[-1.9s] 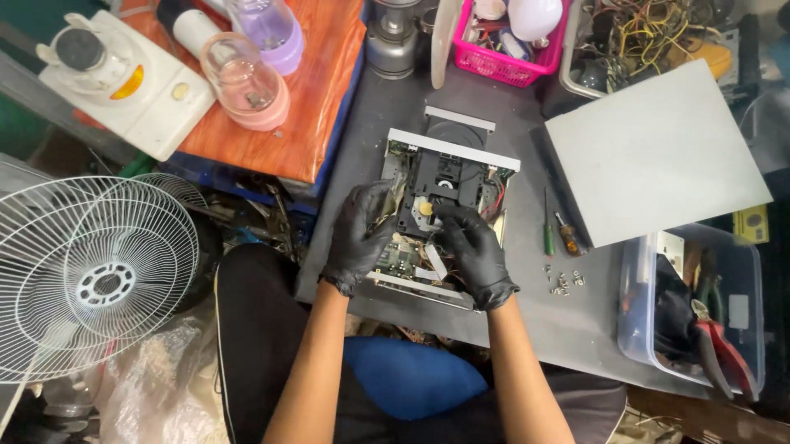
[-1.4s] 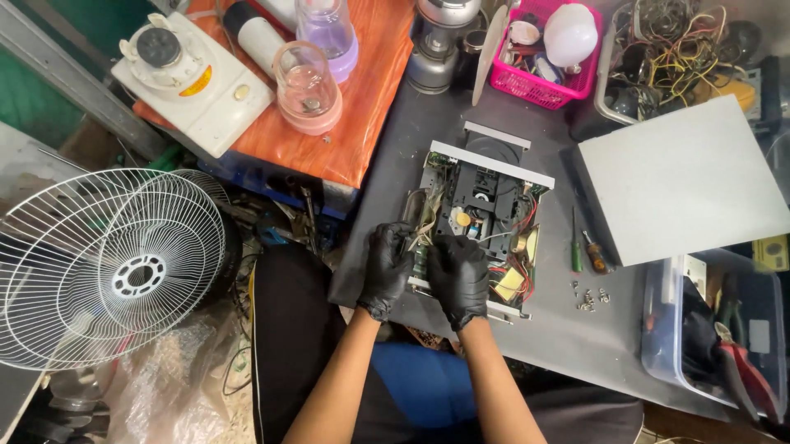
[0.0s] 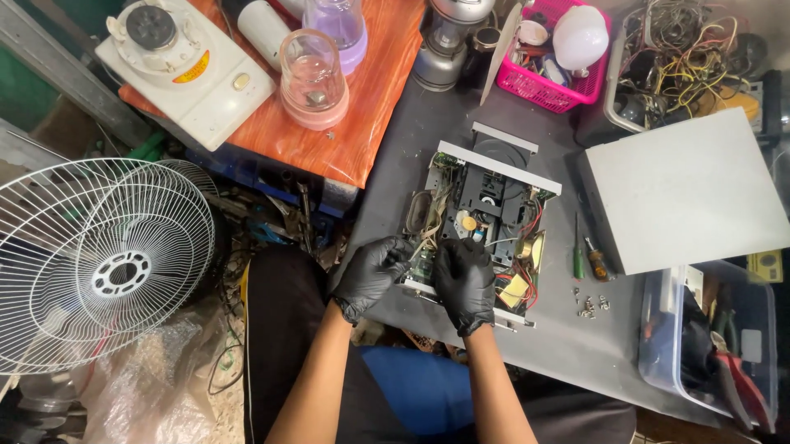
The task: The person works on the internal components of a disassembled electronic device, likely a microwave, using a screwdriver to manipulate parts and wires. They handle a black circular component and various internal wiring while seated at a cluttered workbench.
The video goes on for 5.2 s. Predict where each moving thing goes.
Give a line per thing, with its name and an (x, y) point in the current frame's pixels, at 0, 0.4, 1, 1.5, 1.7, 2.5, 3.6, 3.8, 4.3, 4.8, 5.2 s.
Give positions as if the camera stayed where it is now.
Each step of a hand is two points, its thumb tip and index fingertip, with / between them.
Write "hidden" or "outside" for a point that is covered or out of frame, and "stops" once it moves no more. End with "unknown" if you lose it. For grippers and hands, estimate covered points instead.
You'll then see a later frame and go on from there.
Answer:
left hand: (409, 259)/(416, 249) (414, 263)/(415, 254) (407, 251)/(408, 257) (406, 250)/(407, 255) (406, 245)/(408, 254) (407, 247)/(409, 257) (408, 256)/(410, 264) (405, 261)/(404, 265) stops
right hand: (439, 251)/(440, 250) (436, 259)/(433, 239) (438, 250)/(433, 237) (429, 255)/(427, 239) (424, 261)/(426, 247) (435, 249)/(428, 246) (438, 247)/(435, 251) stops

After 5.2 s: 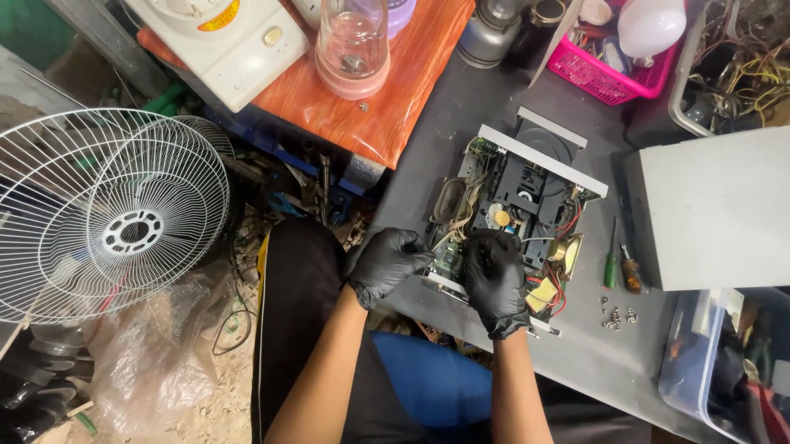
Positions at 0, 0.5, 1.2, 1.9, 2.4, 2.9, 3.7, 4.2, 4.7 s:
left hand: (433, 258)/(429, 262) (430, 254)/(426, 261) (434, 254)/(430, 256) (432, 256)/(428, 257) (433, 245)/(430, 254) (437, 267)/(423, 265) (447, 283)/(438, 266) stops
right hand: (471, 244)/(466, 245) (474, 245)/(469, 241) (450, 273)/(466, 253) (489, 255)/(478, 248) (502, 245)/(493, 245) (469, 235)/(463, 232) (420, 260)/(424, 258) (413, 256)/(419, 251) (419, 260)/(426, 258)

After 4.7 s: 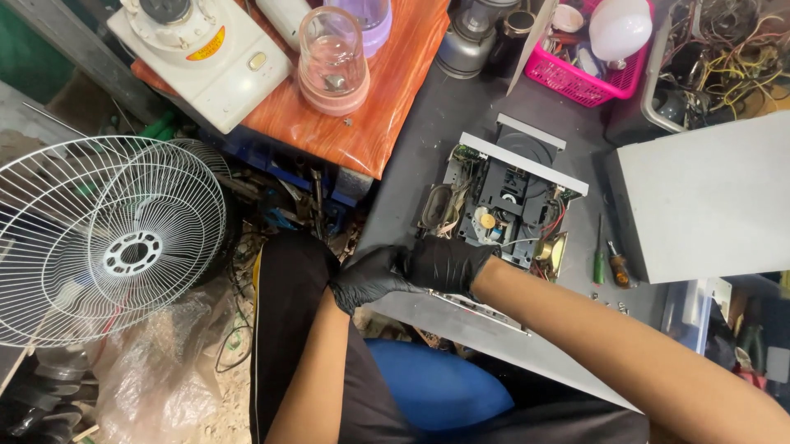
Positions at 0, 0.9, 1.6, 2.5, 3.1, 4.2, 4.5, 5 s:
left hand: (424, 286)/(418, 272) (433, 289)/(419, 276) (474, 280)/(486, 256) (468, 285)/(478, 254) (466, 285)/(477, 249) (491, 235)/(516, 207) (491, 241)/(510, 189) (496, 257)/(515, 198)
right hand: (405, 265)/(412, 263) (412, 261)/(421, 251) (501, 265)/(505, 246) (515, 258)/(528, 233) (536, 271)/(531, 268) (524, 261)/(535, 237) stops

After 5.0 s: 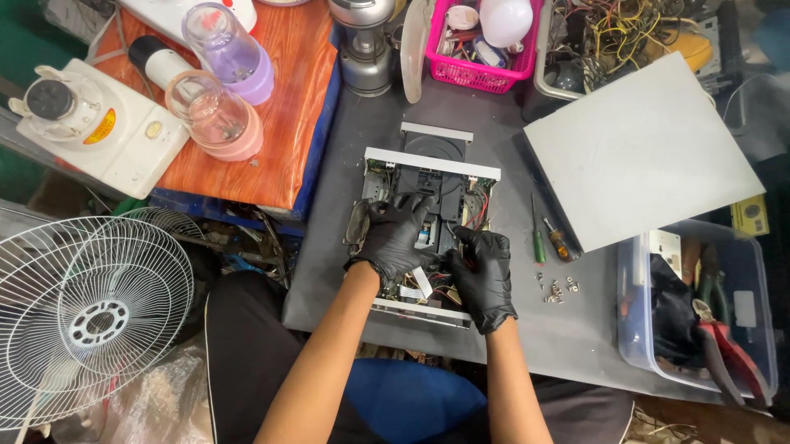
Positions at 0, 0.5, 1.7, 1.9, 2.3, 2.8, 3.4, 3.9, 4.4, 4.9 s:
black disc tray: (432, 157) (433, 159) (427, 201) stops
left hand: (429, 259)/(433, 198) (431, 265)/(439, 198) (432, 264)/(432, 233) (425, 257)/(423, 234) (420, 259)/(420, 241) (424, 244)/(427, 213) (427, 226)/(422, 201) (425, 228)/(427, 208) (432, 230)/(429, 208) (449, 258)/(460, 227)
right hand: (452, 255)/(456, 231) (453, 253)/(458, 232) (449, 260)/(457, 236) (445, 261)/(446, 232) (443, 258)/(442, 241) (442, 254)/(442, 240) (442, 250)/(440, 236) (443, 250)/(441, 235) (444, 250)/(441, 235) (458, 264)/(460, 233)

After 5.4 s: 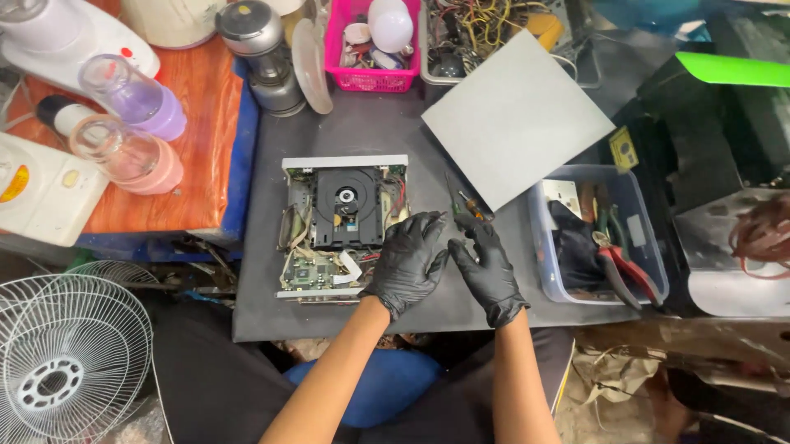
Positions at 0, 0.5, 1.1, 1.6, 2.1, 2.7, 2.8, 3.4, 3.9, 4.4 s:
black cloth: (575, 247) (570, 238) (603, 239) (517, 230) (459, 230) (397, 220) (398, 218) (390, 212) (355, 191) (329, 188)
left hand: (442, 255)/(448, 218) (510, 282)/(521, 244) (507, 281)/(515, 245) (520, 249)/(507, 226) (476, 227)/(472, 206) (376, 260)/(363, 216) (381, 264)/(365, 223) (381, 260)/(359, 218) (354, 257)/(337, 221) (351, 261)/(323, 220)
right hand: (451, 242)/(459, 219) (566, 233)/(561, 208) (615, 215)/(610, 219) (504, 232)/(505, 221) (490, 219)/(488, 199) (398, 242)/(408, 211) (376, 235)/(385, 214) (368, 207)/(383, 178) (358, 205)/(347, 184) (321, 207)/(308, 187)

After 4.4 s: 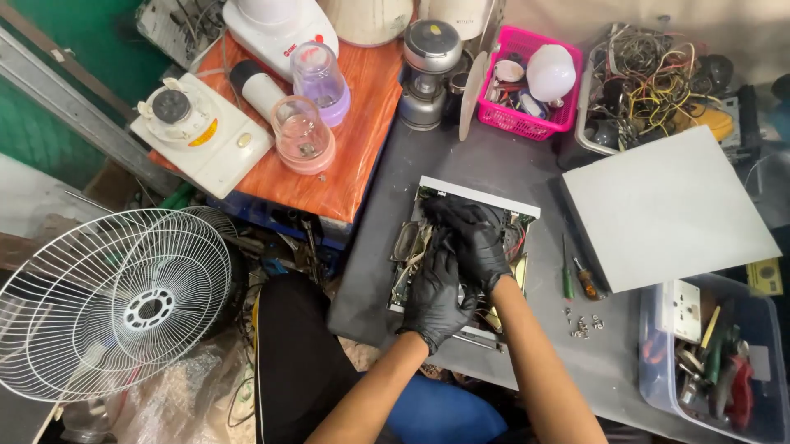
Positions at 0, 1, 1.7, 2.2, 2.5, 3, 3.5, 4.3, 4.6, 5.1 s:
black cloth: (452, 215) (461, 214) (463, 216) (464, 217) (467, 236) (468, 214) (459, 211) (495, 228) (493, 241) (498, 238)
left hand: (470, 298)/(458, 251) (467, 299)/(458, 248) (466, 295)/(451, 239) (467, 293)/(444, 233) (462, 301)/(443, 233) (463, 298)/(453, 239) (468, 294)/(459, 250) (461, 293)/(452, 240) (467, 301)/(465, 259) (463, 296)/(464, 259)
right hand: (445, 232)/(439, 210) (469, 230)/(467, 205) (453, 236)/(450, 208) (445, 239)/(440, 216) (445, 261)/(441, 252) (462, 228)/(474, 210) (462, 237)/(452, 204) (506, 237)/(490, 224) (487, 271)/(473, 245) (476, 261)/(486, 226)

